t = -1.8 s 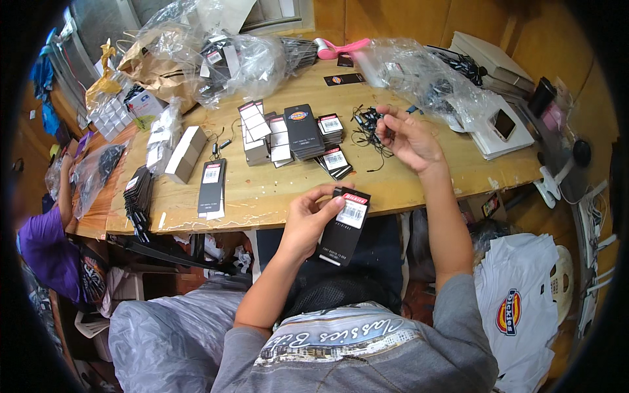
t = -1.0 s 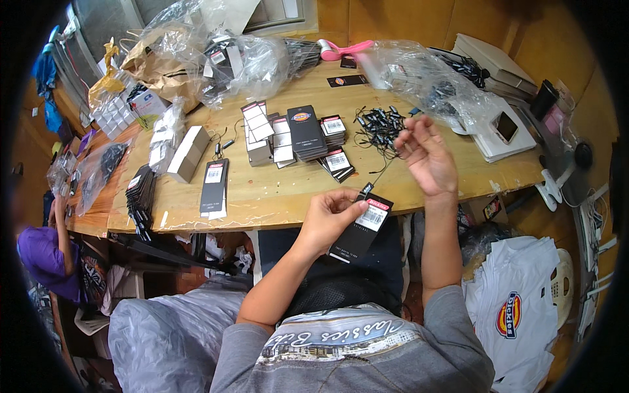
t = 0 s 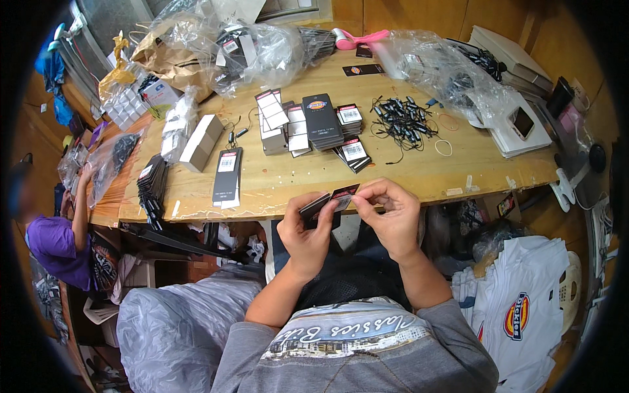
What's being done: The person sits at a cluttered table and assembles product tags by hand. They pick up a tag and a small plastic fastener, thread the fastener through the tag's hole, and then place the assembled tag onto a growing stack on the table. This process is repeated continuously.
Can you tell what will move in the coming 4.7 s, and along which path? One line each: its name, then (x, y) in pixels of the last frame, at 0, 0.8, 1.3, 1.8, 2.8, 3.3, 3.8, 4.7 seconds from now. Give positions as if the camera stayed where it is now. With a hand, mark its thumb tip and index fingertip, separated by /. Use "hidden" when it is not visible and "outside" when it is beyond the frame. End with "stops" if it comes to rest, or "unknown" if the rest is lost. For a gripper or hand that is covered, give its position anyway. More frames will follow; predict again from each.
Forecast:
bundle of black and white hang tags: (324, 207) (326, 214) (340, 217) (330, 216) (323, 235) (293, 226) (343, 234) (339, 235)
black string fastener: (366, 199) (356, 203) hidden hidden hidden (329, 217) (348, 210) (344, 217)
left hand: (333, 202)/(319, 193) (321, 214)/(316, 194) (328, 222)/(330, 203) (320, 212)/(317, 205) (327, 217)/(325, 212) (269, 212)/(268, 212) (325, 219)/(330, 214) (338, 221)/(326, 201)
right hand: (355, 199)/(361, 195) (354, 208)/(360, 204) (350, 213)/(359, 210) (343, 217)/(352, 214) (337, 222)/(342, 218) (353, 222)/(347, 215) (356, 209)/(351, 202) (350, 215)/(343, 210)

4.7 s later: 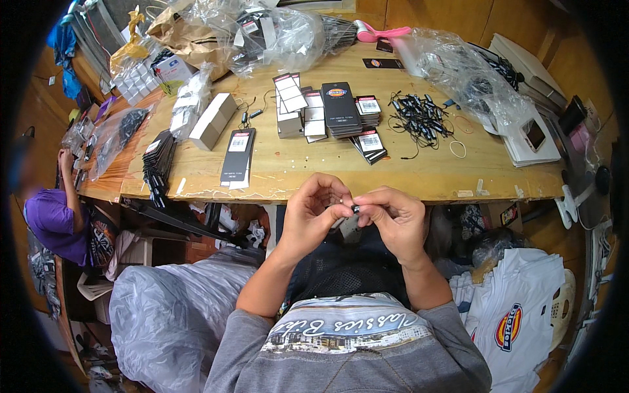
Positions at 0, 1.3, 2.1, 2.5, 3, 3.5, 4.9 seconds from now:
bundle of black and white hang tags: (349, 226) (255, 151) (224, 155) (240, 154) stops
black string fastener: (355, 208) (231, 116) (208, 111) (238, 103) (246, 115) stops
bundle of black and white hang tags: hidden hidden hidden hidden hidden (343, 106) (353, 182)
left hand: (352, 210)/(341, 189) (227, 137)/(230, 133) (213, 139)/(219, 135) (235, 136)/(228, 133) (255, 133)/(229, 115) (294, 93)/(274, 75) (340, 166)/(330, 163)
right hand: (364, 206)/(358, 200) (219, 95)/(219, 98) (205, 90)/(207, 92) (232, 73)/(230, 68) (289, 43)/(283, 34) (343, 105)/(342, 82) (369, 161)/(375, 150)

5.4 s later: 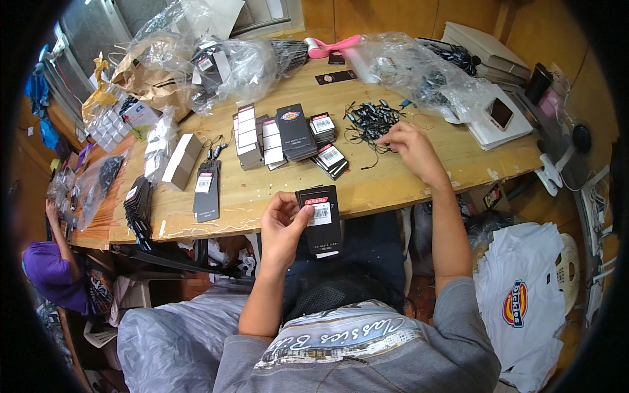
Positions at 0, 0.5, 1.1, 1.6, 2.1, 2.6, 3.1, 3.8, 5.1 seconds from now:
bundle of black and white hang tags: (320, 221) (323, 225) (328, 232) (331, 236) (336, 213) (317, 222) (330, 263) (327, 233) (326, 235)
black string fastener: hidden hidden (389, 148) (396, 90) (364, 109) (363, 179) (401, 211) (349, 219) (343, 223)
left hand: (312, 208)/(303, 201) (313, 213)/(304, 209) (319, 220)/(312, 213) (320, 224)/(317, 215) (325, 199)/(313, 204) (301, 205)/(297, 197) (324, 251)/(317, 242) (309, 222)/(303, 216) (324, 237)/(321, 228)
right hand: (391, 147)/(383, 143) (379, 219)/(378, 203) (398, 148)/(396, 142) (403, 83)/(403, 85) (376, 109)/(371, 103) (377, 185)/(378, 185) (424, 194)/(415, 193) (355, 228)/(349, 220) (343, 229)/(348, 229)

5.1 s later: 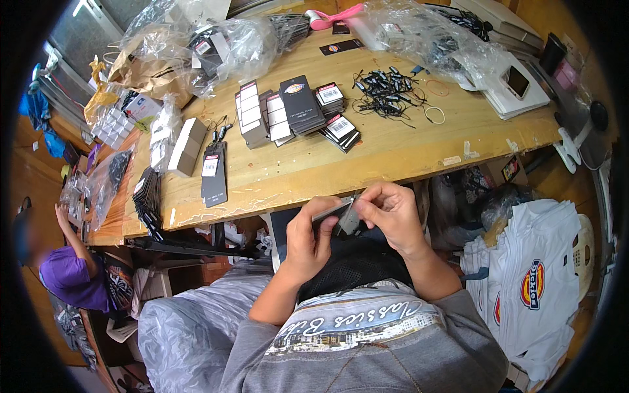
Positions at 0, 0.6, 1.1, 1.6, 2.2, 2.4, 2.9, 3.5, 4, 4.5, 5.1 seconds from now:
bundle of black and white hang tags: (339, 213) (342, 214) (338, 212) (343, 218) (327, 237) (324, 229) (343, 223) (345, 236) (347, 238) (344, 240) (321, 221)
black string fastener: (357, 199) hidden hidden hidden hidden hidden (361, 214) (359, 211) (359, 213) (359, 222) (345, 211)
left hand: (336, 215)/(332, 205) (330, 220)/(333, 207) (328, 212)/(331, 201) (334, 219)/(336, 212) (336, 226)/(334, 222) (320, 216)/(318, 216) (307, 213)/(310, 207) (347, 217)/(342, 206) (349, 219)/(339, 208) (353, 224)/(341, 205) (339, 215)/(321, 202)
right hand: (357, 206)/(362, 206) (354, 214)/(361, 215) (357, 211)/(363, 210) (353, 220)/(358, 217) (342, 231)/(348, 223) (344, 228)/(346, 222) (374, 215)/(372, 209) (368, 213)/(365, 204) (368, 214)/(365, 208) (364, 221)/(362, 219) (343, 210)/(341, 205)

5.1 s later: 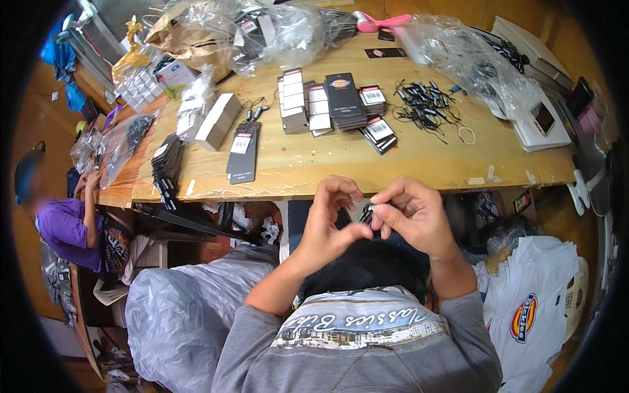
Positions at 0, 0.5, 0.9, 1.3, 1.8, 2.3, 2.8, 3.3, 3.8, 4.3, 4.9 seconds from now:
bundle of black and white hang tags: (362, 212) (232, 153) (242, 150) stops
black string fastener: (371, 210) (248, 97) (250, 112) hidden hidden hidden hidden hidden hidden hidden hidden
black Dickies logo tag: (345, 98) (345, 98) (345, 98) (342, 97) (339, 81) (322, 128) (336, 152) (345, 154) (351, 159) (341, 242) (332, 203)
long white label tag: (293, 90) (293, 90) (293, 90) (292, 91) (295, 78) (311, 126) (326, 150) (335, 151) (341, 156) (363, 223) (340, 196)
left hand: (369, 212)/(354, 196) (231, 137)/(224, 121) (250, 118)/(243, 110) (296, 90)/(284, 69) (291, 61)/(282, 45) (307, 109)/(301, 101) (317, 132)/(313, 124) (323, 140)/(316, 135) (335, 150)/(324, 143) (294, 237)/(266, 221) (286, 204)/(267, 186)
right hand: (377, 207)/(375, 202) (256, 72)/(255, 74) (304, 62)/(301, 48) (349, 102)/(339, 74) (337, 62)/(336, 53) (381, 130)/(377, 111) (388, 131)/(389, 112) (388, 123)/(388, 111) (383, 136)/(384, 121) (303, 238)/(294, 235) (437, 115)/(433, 109)

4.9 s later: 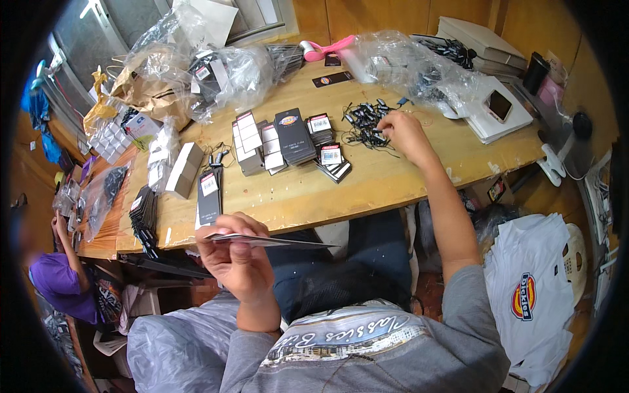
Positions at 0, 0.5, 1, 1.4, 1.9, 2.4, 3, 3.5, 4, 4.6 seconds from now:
black Dickies logo tag: (270, 242) (314, 238) (361, 207) (349, 247) (308, 248) (292, 222) (312, 227) (303, 220) (310, 218) (312, 224)
long white label tag: (267, 238) (302, 229) (301, 234) (299, 237) (298, 240) (284, 221) (287, 219) (289, 217) (295, 225) (294, 219)
small barcode tag: hidden (309, 227) (362, 185) (356, 233) (307, 229) (317, 211) (321, 218) stops
black string fastener: (378, 131) (377, 114) (337, 169) (365, 176) (446, 181) (336, 207) (330, 212) hidden hidden hidden
left hand: (241, 246)/(225, 231) (292, 228)/(282, 213) (351, 180)/(350, 167) (349, 228)/(348, 220) (301, 222)/(296, 214) (309, 212)/(287, 214) (315, 225)/(306, 225) (300, 218)/(291, 209) (305, 226)/(299, 217) (292, 215)/(294, 207)
right hand: (387, 131)/(382, 127) (379, 115)/(379, 109) (359, 145)/(360, 127) (399, 125)/(392, 119) (456, 160)/(450, 148) (331, 214)/(336, 211) (331, 214)/(338, 216) (330, 218)/(336, 217) (327, 222)/(333, 219) (325, 223)/(329, 222)

